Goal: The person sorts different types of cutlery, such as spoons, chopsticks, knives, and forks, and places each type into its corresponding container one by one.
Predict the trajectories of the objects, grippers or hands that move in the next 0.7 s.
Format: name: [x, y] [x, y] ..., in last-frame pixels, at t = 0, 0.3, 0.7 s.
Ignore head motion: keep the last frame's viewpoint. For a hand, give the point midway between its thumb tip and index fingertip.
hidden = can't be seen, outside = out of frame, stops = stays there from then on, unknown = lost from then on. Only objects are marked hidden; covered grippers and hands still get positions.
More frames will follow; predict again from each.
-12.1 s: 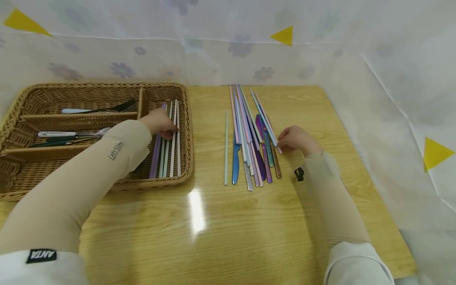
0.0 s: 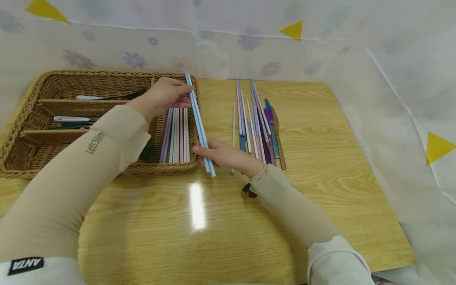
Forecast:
pair of light blue chopsticks: [200, 124] [188, 110] hidden
left hand: [194, 87] [185, 72] unknown

